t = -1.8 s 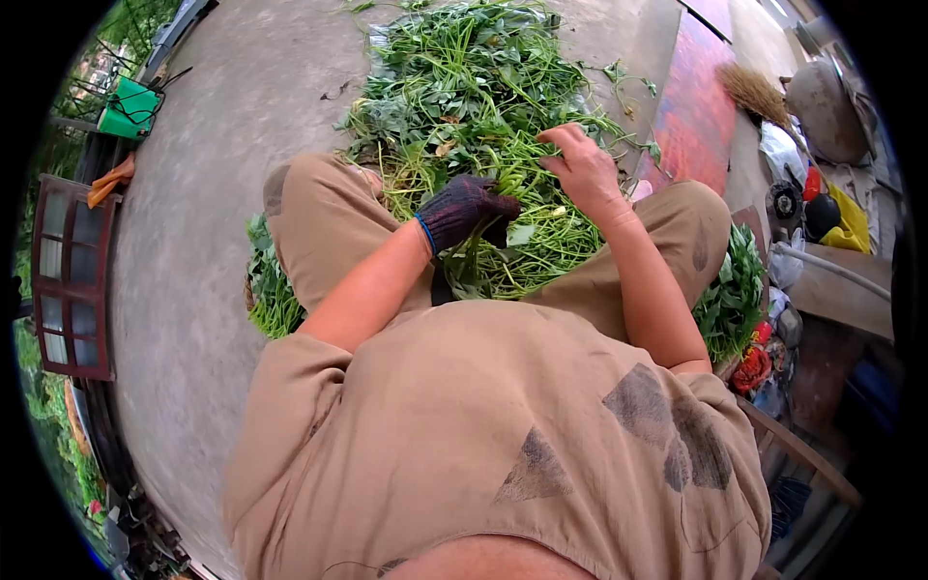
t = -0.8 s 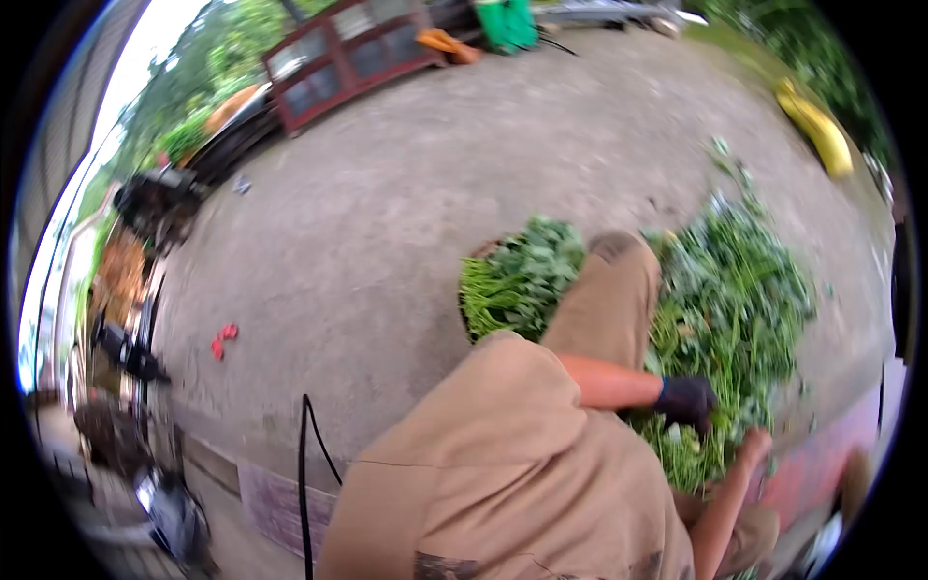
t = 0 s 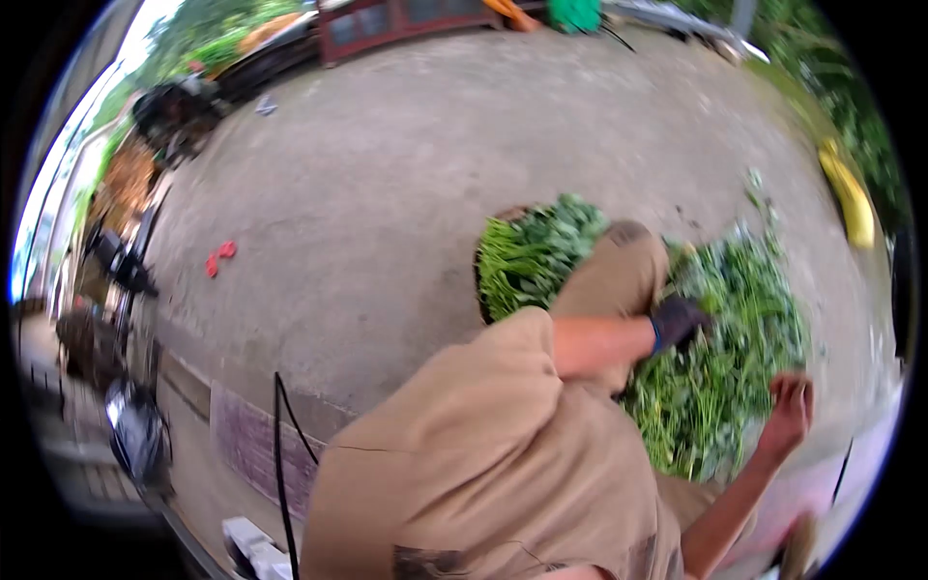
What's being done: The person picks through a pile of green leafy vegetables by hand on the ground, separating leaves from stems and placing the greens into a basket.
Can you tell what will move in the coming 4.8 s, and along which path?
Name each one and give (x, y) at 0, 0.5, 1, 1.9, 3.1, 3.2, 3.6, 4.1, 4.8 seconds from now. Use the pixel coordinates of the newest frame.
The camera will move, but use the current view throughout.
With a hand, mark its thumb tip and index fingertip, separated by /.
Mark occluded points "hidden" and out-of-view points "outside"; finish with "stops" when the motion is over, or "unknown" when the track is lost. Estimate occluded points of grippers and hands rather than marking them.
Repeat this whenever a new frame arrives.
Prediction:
bunch of leafy greens: (689, 345) (674, 239) (691, 263) (702, 270) (729, 311) (714, 357) (636, 372) (685, 380) (770, 268)
long curved green vine: hidden hidden hidden hidden hidden hidden hidden (751, 428) (811, 446)
left hand: (705, 321)/(704, 322) (687, 188)/(688, 193) (716, 217)/(715, 223) (730, 233)/(727, 240) (749, 320)/(743, 321) (729, 365)/(721, 363) (640, 402)/(641, 397) (708, 396)/(700, 395) (800, 230)/(801, 236)
right hand: (804, 385)/(792, 386) (702, 478)/(696, 484) (716, 430)/(724, 429) (711, 404)/(720, 413) (604, 448)/(602, 447) (617, 443)/(615, 439) (699, 423)/(696, 421) (755, 424)/(749, 426) (795, 475)/(781, 481)

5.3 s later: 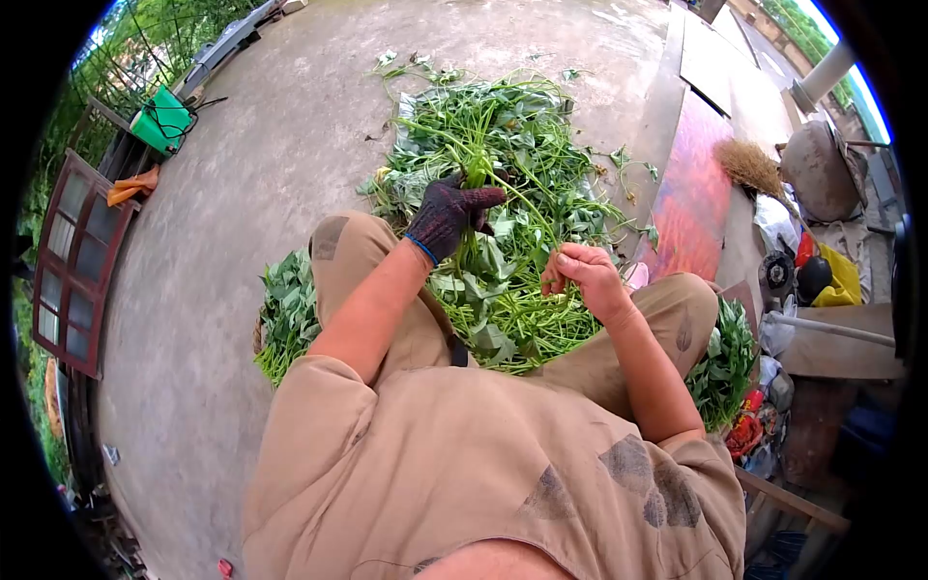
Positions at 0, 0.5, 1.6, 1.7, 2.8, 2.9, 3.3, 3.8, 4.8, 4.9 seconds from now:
bunch of leafy greens: (473, 232) (449, 212) (487, 236) (521, 261) (510, 265) (509, 273) (479, 255) (434, 246) (442, 312) (439, 315)
long curved green vine: (534, 215) (546, 206) (558, 201) (555, 234) (547, 255) (546, 256) (590, 268) (485, 313) hidden hidden
left hand: (500, 194)/(495, 192) (459, 170)/(445, 169) (513, 210)/(512, 213) (546, 244)/(542, 242) (532, 246)/(533, 247) (533, 255)/(529, 257) (491, 225)/(491, 224) (452, 224)/(452, 218) (458, 315)/(451, 303) (460, 316)/(451, 303)
right hand: (559, 256)/(557, 276) (586, 244)/(581, 257) (580, 238)/(573, 249) (564, 241)/(556, 244) (556, 262)/(561, 258) (556, 259)/(562, 255) (596, 267)/(600, 269) (456, 345)/(455, 340) (509, 289)/(500, 285) (507, 287)/(495, 281)

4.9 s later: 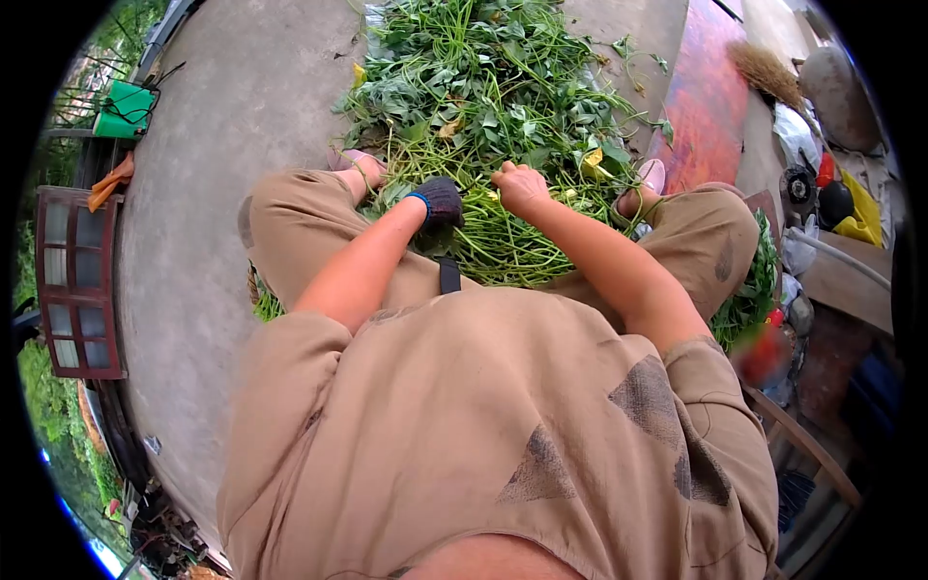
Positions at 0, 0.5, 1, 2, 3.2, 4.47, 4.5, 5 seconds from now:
bunch of leafy greens: (432, 229) (428, 229) (428, 245) (436, 207) (502, 220) (490, 207) (483, 203) (503, 230)
leafy vine with yellow leaf: hidden hidden hidden (589, 171) (551, 177) (562, 205) (563, 206) (564, 195)
left hand: (455, 227)/(444, 213) (439, 231)/(440, 221) (439, 259)/(437, 245) (452, 204)/(440, 191) (520, 185)/(523, 192) (506, 177)/(496, 178) (501, 174)/(491, 175) (522, 195)/(524, 201)
right hand: (506, 190)/(492, 184) (565, 129)/(556, 122) (505, 198)/(500, 194) (573, 174)/(584, 164) (540, 166)/(539, 156) (563, 200)/(559, 199) (562, 202)/(559, 201) (551, 166)/(555, 160)

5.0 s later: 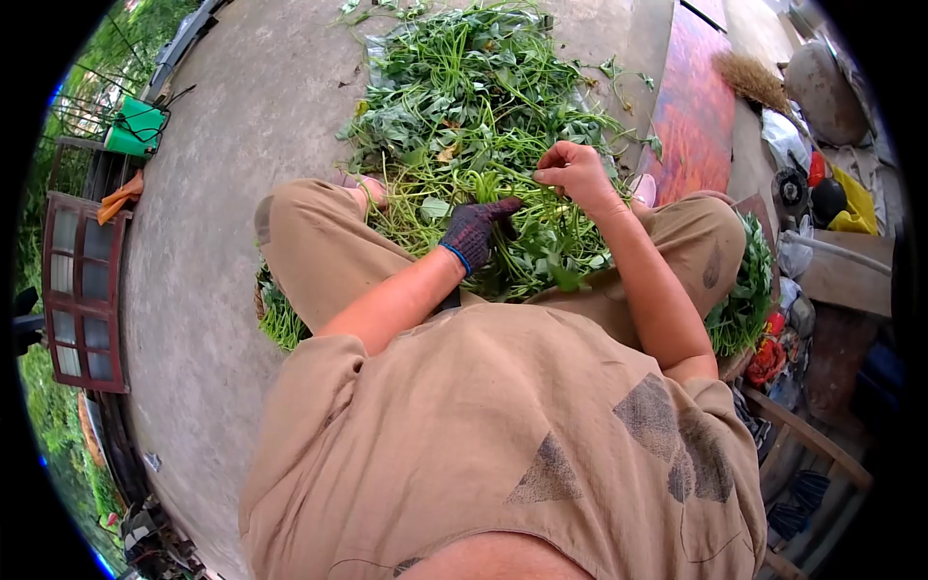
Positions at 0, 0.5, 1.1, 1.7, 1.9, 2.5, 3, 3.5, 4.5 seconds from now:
bunch of leafy greens: (496, 239) (498, 231) (487, 228) (449, 165) (515, 211) (469, 179) (491, 191) (495, 217) (451, 185)
leafy vine with yellow leaf: (551, 203) (531, 209) (551, 198) (543, 185) (541, 182) (537, 183) (528, 189) (536, 185) (539, 172)
left hand: (512, 206)/(514, 212) (512, 199)/(522, 183) (496, 192)/(503, 199) (479, 168)/(464, 151) (534, 213)/(521, 186) (490, 186)/(476, 168) (521, 199)/(511, 182) (522, 211)/(516, 199) (454, 161)/(460, 155)
right hand: (538, 176)/(541, 171) (523, 203)/(519, 186) (542, 183)/(540, 178) (564, 169)/(566, 161) (533, 171)/(528, 163) (559, 163)/(552, 144) (531, 177)/(517, 151) (540, 172)/(527, 162) (560, 179)/(560, 160)

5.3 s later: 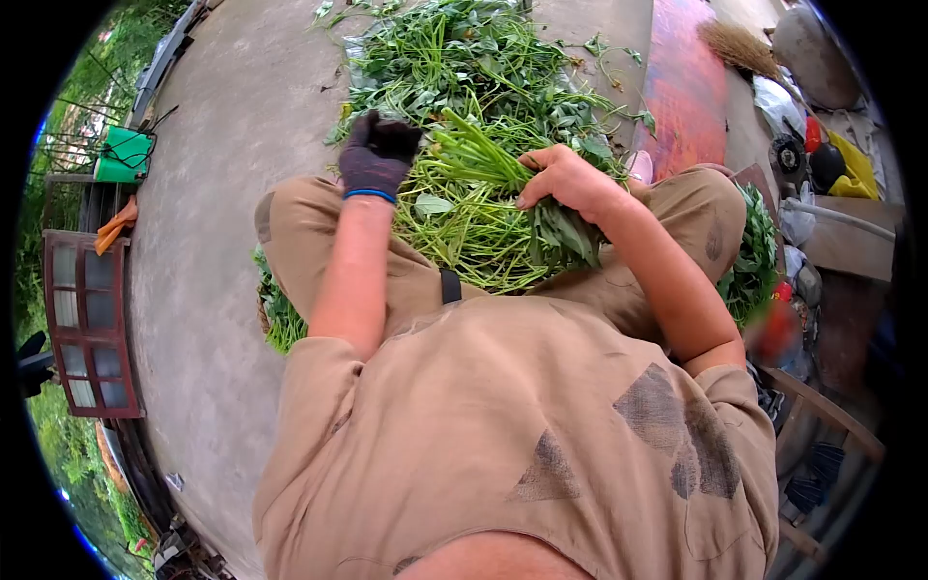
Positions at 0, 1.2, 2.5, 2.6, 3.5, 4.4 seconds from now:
bunch of leafy greens: (519, 177) (724, 289) hidden hidden hidden hidden
small leafy sprig: hidden hidden hidden hidden (426, 204) (509, 80)
left hand: (360, 120)/(374, 118) (470, 155)/(479, 156) (482, 249)/(492, 233) (482, 245)/(489, 235) (503, 227)/(498, 214) (488, 229)/(489, 227)
right hand: (524, 199)/(510, 185) (722, 287)/(698, 287) (519, 187)/(526, 170) (528, 226)/(538, 219) (437, 204)/(430, 203) (517, 82)/(519, 78)

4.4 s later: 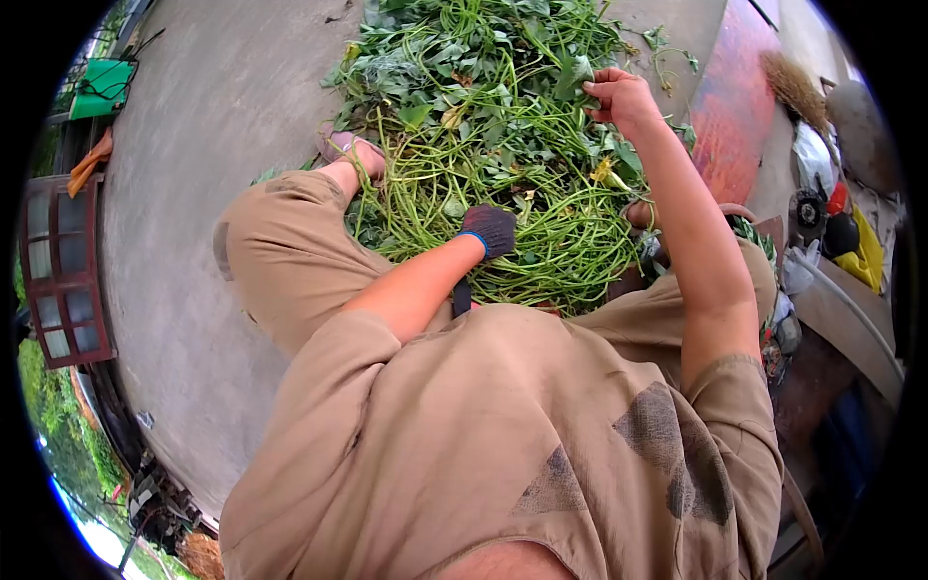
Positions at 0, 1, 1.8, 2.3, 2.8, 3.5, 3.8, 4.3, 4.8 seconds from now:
small leafy sprig: (576, 78) (711, 362) hidden hidden hidden hidden hidden hidden hidden
long vine with broad leaves: hidden hidden (546, 103) (694, 43) (676, 179) (604, 194) (630, 175) (627, 179) (622, 178)
left hand: (503, 235)/(503, 230) (513, 229)/(509, 210) (495, 218)/(480, 198) (490, 207)/(478, 190) (479, 100)/(482, 79) (491, 69)/(503, 60) (407, 34)/(415, 34) (590, 148)/(617, 139) (589, 162)/(604, 160)
right hand: (585, 85)/(588, 81) (713, 359)/(709, 366) (555, 113)/(549, 111) (694, 66)/(684, 60) (680, 194)/(662, 176) (628, 221)/(614, 207) (667, 222)/(649, 218) (653, 200)/(630, 201) (641, 191)/(621, 188)

